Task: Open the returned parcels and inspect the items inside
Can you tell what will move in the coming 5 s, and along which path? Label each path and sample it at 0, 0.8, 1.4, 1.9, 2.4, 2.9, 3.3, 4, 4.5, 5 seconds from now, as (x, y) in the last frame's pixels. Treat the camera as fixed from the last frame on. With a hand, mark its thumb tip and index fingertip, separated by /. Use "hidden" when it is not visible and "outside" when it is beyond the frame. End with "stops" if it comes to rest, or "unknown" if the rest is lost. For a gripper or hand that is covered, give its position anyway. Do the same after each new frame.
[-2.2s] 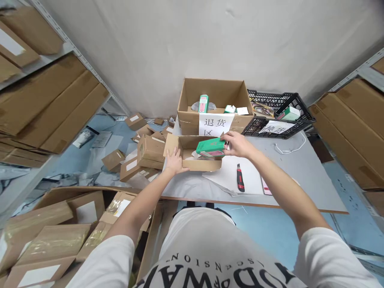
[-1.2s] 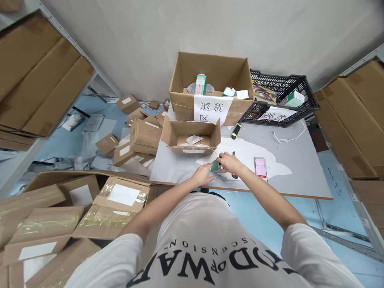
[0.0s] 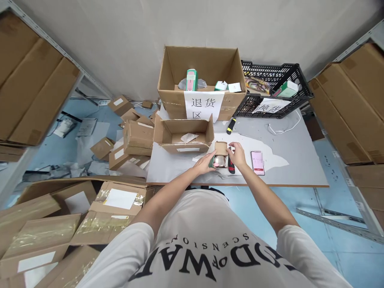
green and white product box: (220, 158) (215, 160) (219, 160) (220, 158) (219, 155) (216, 150) stops
pink bottle: (220, 161) (220, 160) (221, 159) (223, 158) (230, 155) (232, 152) (226, 162) (223, 163) (219, 167) (221, 166)
right hand: (228, 150)/(228, 146) (222, 163)/(218, 160) (230, 163)/(221, 156) (236, 161)/(228, 155) (246, 156)/(238, 148) (239, 132)/(244, 135) (247, 144)/(235, 135) (236, 149)/(244, 132) (236, 150)/(230, 139) (235, 150)/(230, 140)

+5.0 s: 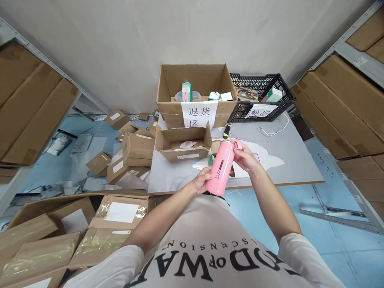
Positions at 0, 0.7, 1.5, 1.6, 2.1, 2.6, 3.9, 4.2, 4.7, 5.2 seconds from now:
green and white product box: (214, 154) (215, 155) (216, 155) (216, 156) (217, 156) (217, 155) (218, 157) (218, 155) (219, 160) (218, 161)
pink bottle: (221, 167) (230, 148) (222, 154) (222, 155) (221, 156) (222, 156) (218, 161) (219, 160) hidden hidden
left hand: (216, 177)/(225, 170) (215, 170)/(217, 164) (217, 168)/(217, 163) (221, 170)/(217, 163) (222, 164)/(217, 156) (221, 165)/(218, 155) (216, 169)/(219, 163) (215, 168)/(218, 162) (214, 166)/(213, 161) (217, 168)/(215, 160)
right hand: (232, 151)/(227, 143) (240, 148)/(248, 138) (228, 157)/(228, 148) (227, 157)/(225, 147) (226, 159)/(225, 149) (225, 163)/(225, 150) (217, 166)/(220, 161) (224, 152)/(224, 146) (222, 152)/(218, 150) (223, 163)/(219, 160)

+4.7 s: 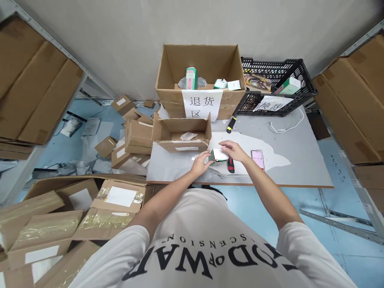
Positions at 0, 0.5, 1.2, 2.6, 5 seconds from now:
green and white product box: (218, 156) (216, 157) (217, 155) (204, 78) (181, 84)
open cardboard shipping box: (182, 134) (182, 134) (182, 134) (182, 134) (123, 138)
left hand: (212, 161)/(212, 156) (215, 164)/(214, 155) (215, 165)/(216, 155) (184, 156)/(180, 145) (86, 162)/(103, 153)
right hand: (221, 148)/(218, 145) (222, 160)/(218, 156) (221, 163)/(217, 157) (207, 77)/(205, 71) (150, 128)/(145, 128)

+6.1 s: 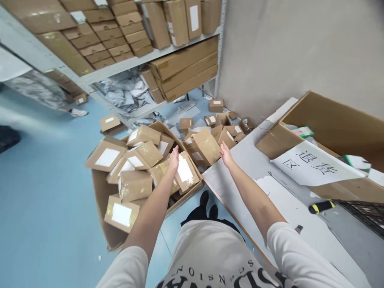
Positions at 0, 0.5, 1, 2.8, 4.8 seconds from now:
taped parcel with white labels: (145, 155) (145, 155) (142, 157) (184, 161) (267, 209)
left hand: (174, 149)/(177, 146) (128, 175)/(132, 172) (103, 157)/(118, 155) (142, 160)/(164, 154) unknown
right hand: (220, 145)/(221, 141) (182, 155)/(185, 149) (154, 150)/(161, 146) (210, 178)/(208, 163) (279, 240)/(293, 232)

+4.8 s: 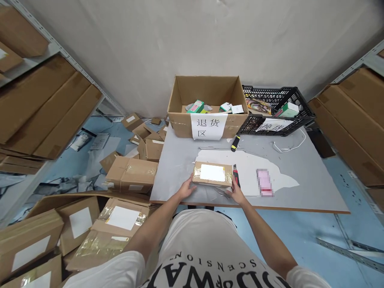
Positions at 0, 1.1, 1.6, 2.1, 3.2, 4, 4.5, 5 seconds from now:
right hand: (225, 190)/(230, 175) (225, 175)/(225, 180) (226, 176)/(226, 178) (225, 195)/(231, 180) (229, 178)/(228, 182) (228, 175)/(229, 177) (235, 182)/(234, 178) unknown

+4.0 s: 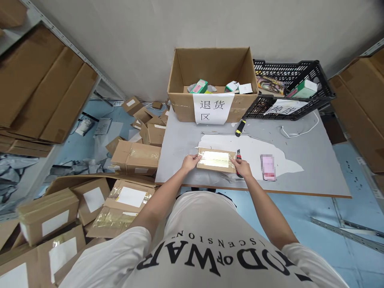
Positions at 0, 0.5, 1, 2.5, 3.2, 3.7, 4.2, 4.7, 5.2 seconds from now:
left hand: (201, 157)/(200, 157) (194, 165)/(195, 157) (200, 170)/(198, 158) (200, 161)/(199, 156) (200, 173)/(200, 166) (196, 161)/(198, 161) (200, 161)/(200, 156) (202, 160)/(199, 155) (199, 160)/(196, 151)
right hand: (231, 160)/(232, 162) (238, 166)/(237, 163) unknown

